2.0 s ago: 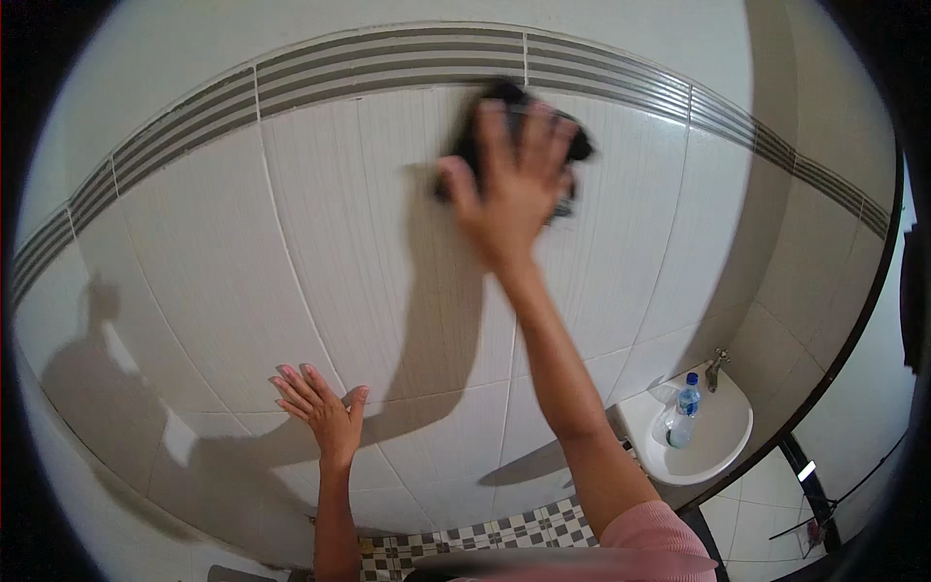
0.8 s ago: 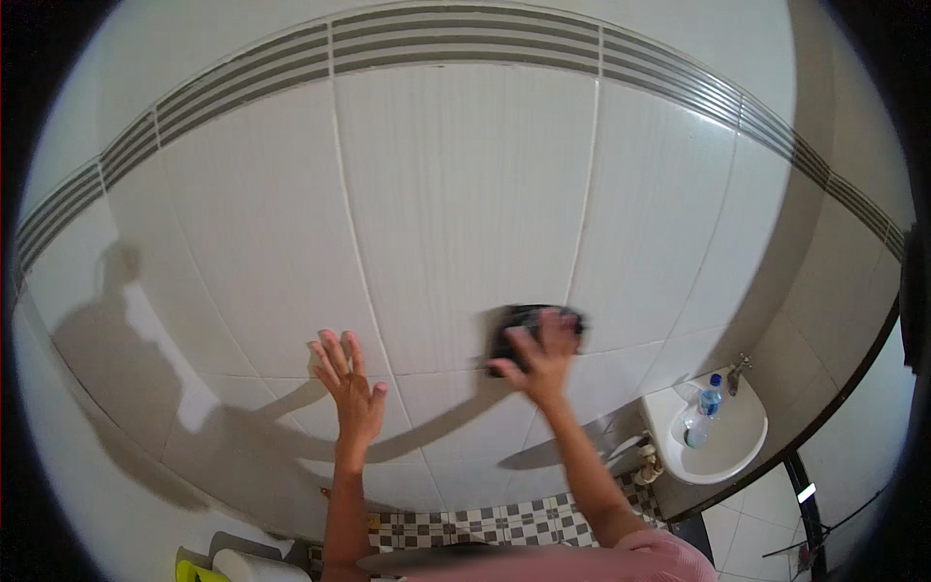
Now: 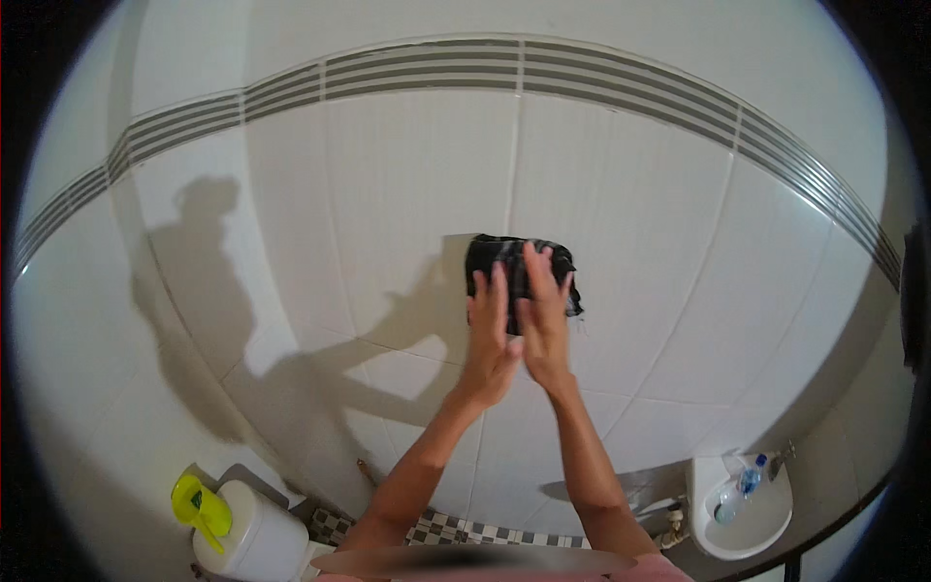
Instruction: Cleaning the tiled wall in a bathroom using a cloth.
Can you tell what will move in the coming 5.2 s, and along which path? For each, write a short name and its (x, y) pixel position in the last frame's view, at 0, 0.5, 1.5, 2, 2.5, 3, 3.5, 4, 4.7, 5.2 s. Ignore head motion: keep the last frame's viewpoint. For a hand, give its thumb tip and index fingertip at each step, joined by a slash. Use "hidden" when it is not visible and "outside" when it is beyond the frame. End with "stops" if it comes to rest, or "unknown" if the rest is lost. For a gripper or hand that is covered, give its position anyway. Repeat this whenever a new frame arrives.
black checked cloth: (521, 279) (382, 162) (360, 311) (448, 366) (334, 328) (490, 407) (335, 383) (475, 423) (409, 458) (398, 391)
left hand: (535, 350)/(504, 280) (417, 181)/(376, 143) (393, 326)/(358, 303) (479, 379)/(449, 364) (362, 334)/(328, 326) (512, 413)/(482, 407) (346, 376)/(328, 383) (468, 406)/(462, 420) (396, 445)/(404, 444) (414, 380)/(395, 396)
right hand: (526, 301)/(528, 258) (633, 317)/(639, 295) (624, 312)/(632, 291) (623, 311)/(631, 289) (628, 311)/(636, 287) (629, 311)/(636, 286) (630, 313)/(637, 286) (636, 312)/(644, 285) (620, 313)/(627, 282) (628, 313)/(638, 285)

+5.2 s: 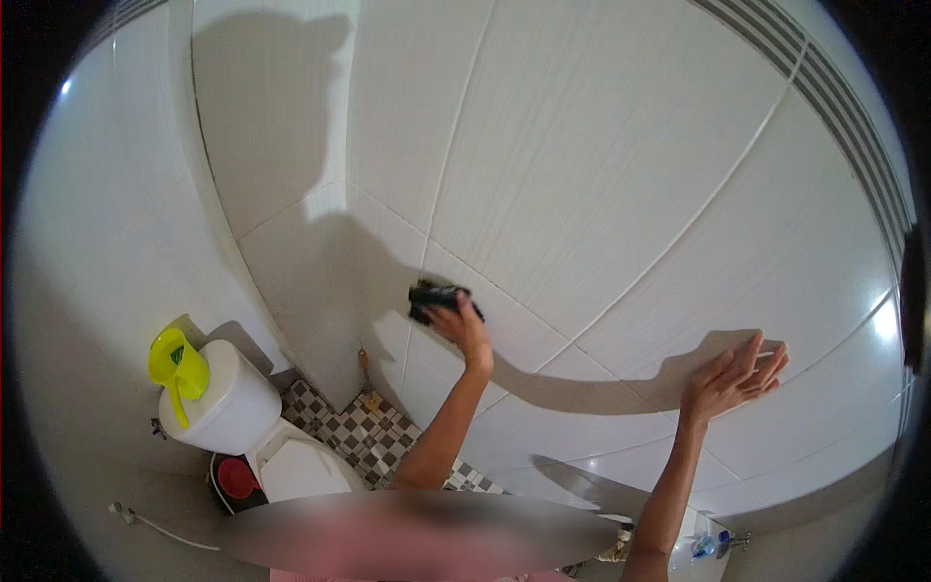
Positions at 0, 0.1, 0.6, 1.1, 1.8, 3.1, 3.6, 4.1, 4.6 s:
black checked cloth: (442, 303) (487, 294) (453, 343) (573, 376) (363, 256) (538, 385) (425, 364) (369, 119) (598, 297)
left hand: (467, 299)/(435, 306) (532, 309)/(478, 293) (474, 341)/(446, 340) (596, 409)/(589, 385) (386, 261)/(359, 258) (562, 403)/(529, 376) (433, 350)/(418, 355) (404, 129)/(370, 117) (603, 333)/(620, 295)
right hand: (733, 351)/(759, 333) (729, 348)/(756, 328) (733, 355)/(759, 336) (732, 347)/(757, 329) (733, 353)/(759, 333) (731, 356)/(756, 334) (728, 352)/(755, 332) (722, 347)/(746, 327) (718, 342)/(742, 323)

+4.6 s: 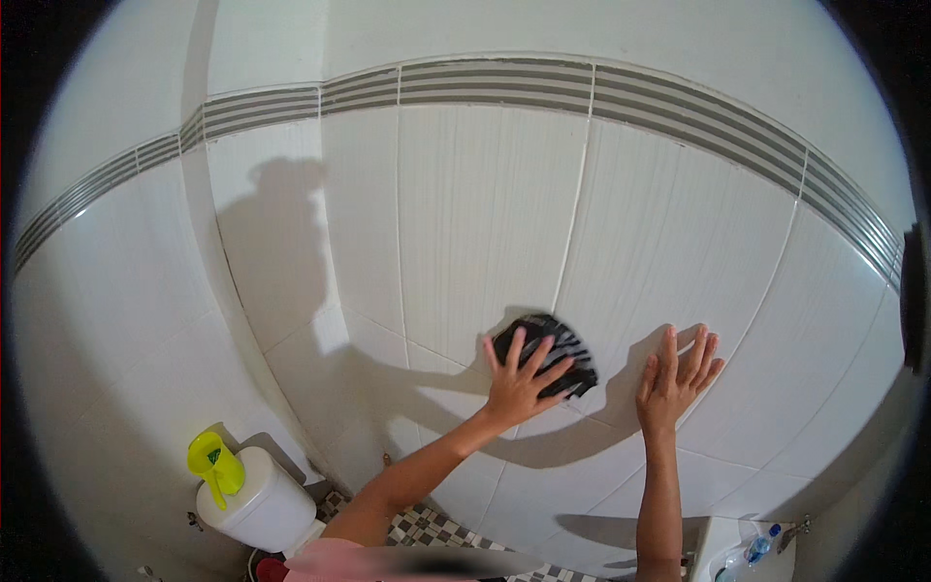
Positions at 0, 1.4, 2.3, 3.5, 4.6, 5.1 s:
black checked cloth: (545, 356) (801, 280) (595, 388) (682, 472) (759, 497) (797, 421)
left hand: (562, 385)/(561, 349) (543, 271)/(525, 222) (527, 297)/(506, 246) (530, 336)/(514, 253) (536, 330)/(528, 260) (694, 453)/(723, 421)
right hand: (659, 356)/(670, 330) (772, 268)/(807, 241) (556, 399)/(569, 372) (643, 470)/(676, 458) (774, 481)/(781, 495) (762, 416)/(803, 403)

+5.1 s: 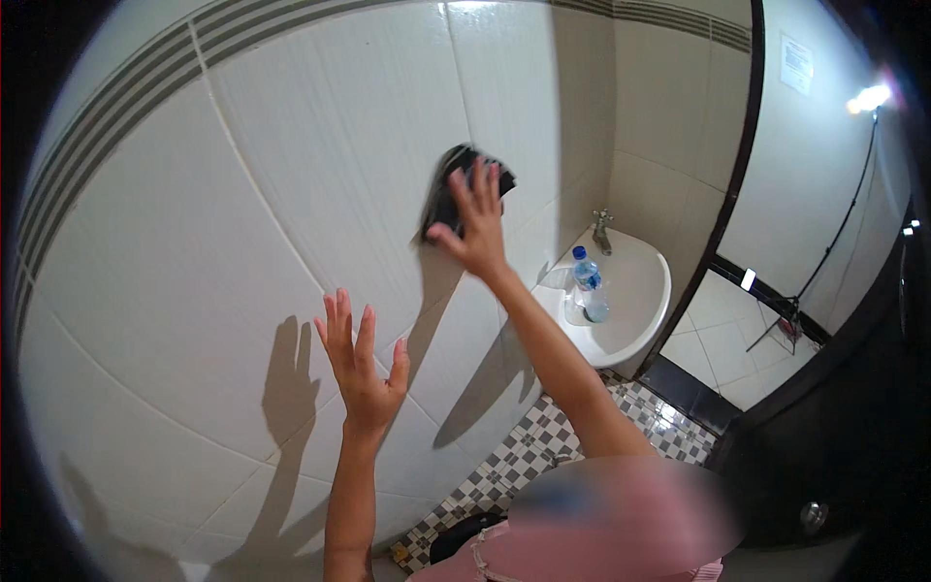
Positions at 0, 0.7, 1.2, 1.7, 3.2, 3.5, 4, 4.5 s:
black checked cloth: (465, 192) (437, 225) (475, 251) (507, 159) (604, 140) (552, 157) (604, 172) (519, 180)
left hand: (393, 343)/(363, 306) (428, 306)/(375, 253) (436, 287)/(383, 235) unknown
right hand: (425, 230)/(453, 175) (417, 267)/(416, 211) (450, 274)/(475, 229) (480, 187)/(504, 141) (601, 127)/(610, 127) (540, 159)/(564, 145) (601, 155)/(608, 165) (496, 204)/(522, 162)

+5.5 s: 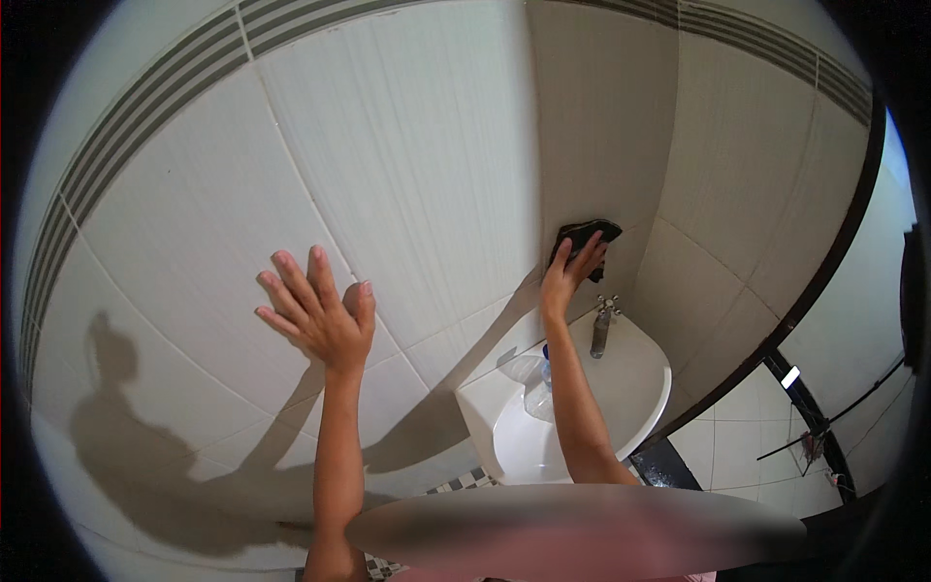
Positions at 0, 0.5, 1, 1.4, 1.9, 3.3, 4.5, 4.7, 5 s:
black checked cloth: (585, 246) (511, 318) (446, 373) (263, 311) (323, 316) (244, 468) (307, 419) (404, 378) (377, 443)
left hand: (365, 282)/(318, 248) (338, 346)/(289, 310) (282, 418)/(246, 392) (205, 442)/(178, 421) (180, 452)/(157, 439) (182, 506)/(163, 498) (217, 453)/(185, 436) (245, 438)/(195, 420) (256, 434)/(194, 419)
right hand: (558, 246)/(594, 236) (484, 318)/(527, 302) (425, 365)/(468, 354) (232, 345)/(238, 304) (301, 332)/(315, 299) (260, 480)/(236, 479) (306, 438)/(287, 425) (380, 392)/(399, 371) (364, 435)/(396, 431)

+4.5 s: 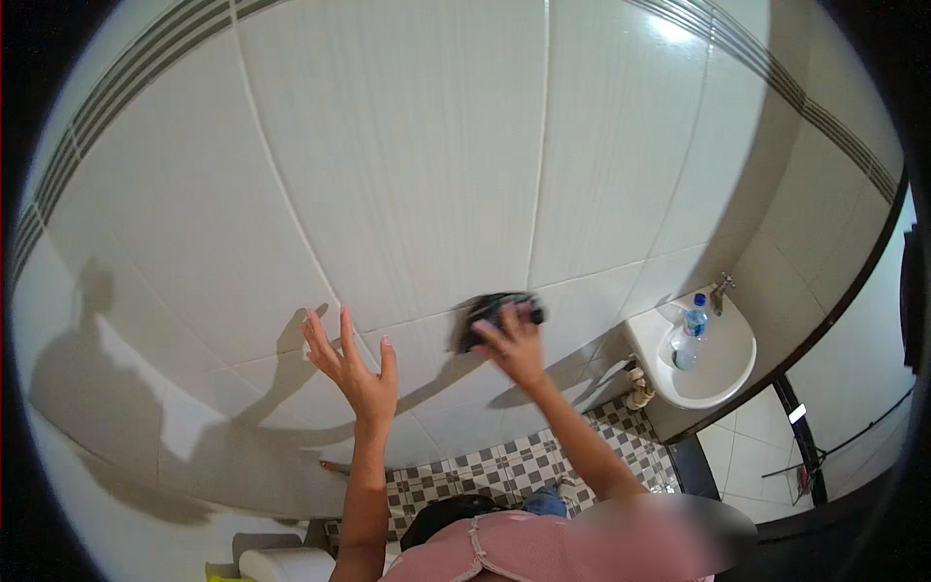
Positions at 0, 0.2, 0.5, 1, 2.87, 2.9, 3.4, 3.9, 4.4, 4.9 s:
black checked cloth: (499, 319) (612, 290) (526, 366) (567, 323) (556, 187) (551, 184) (733, 106) (693, 193) (746, 214) (787, 304)
left hand: (383, 341)/(344, 309) (422, 328)/(368, 290) (433, 326)/(366, 289) (422, 328)/(351, 293) (422, 327)/(360, 294) (426, 327)/(361, 295) (552, 317)/(537, 280) (674, 294)/(678, 260) (713, 283)/(717, 255) (762, 299)/(764, 287)
right hand: (479, 344)/(478, 321) (578, 303)/(610, 283) (518, 355)/(546, 356) (540, 332)/(578, 316) (532, 220)/(560, 175) (518, 225)/(534, 173) (707, 110)/(733, 90) (667, 215)/(686, 181) (742, 214)/(752, 204) (814, 316)/(793, 292)

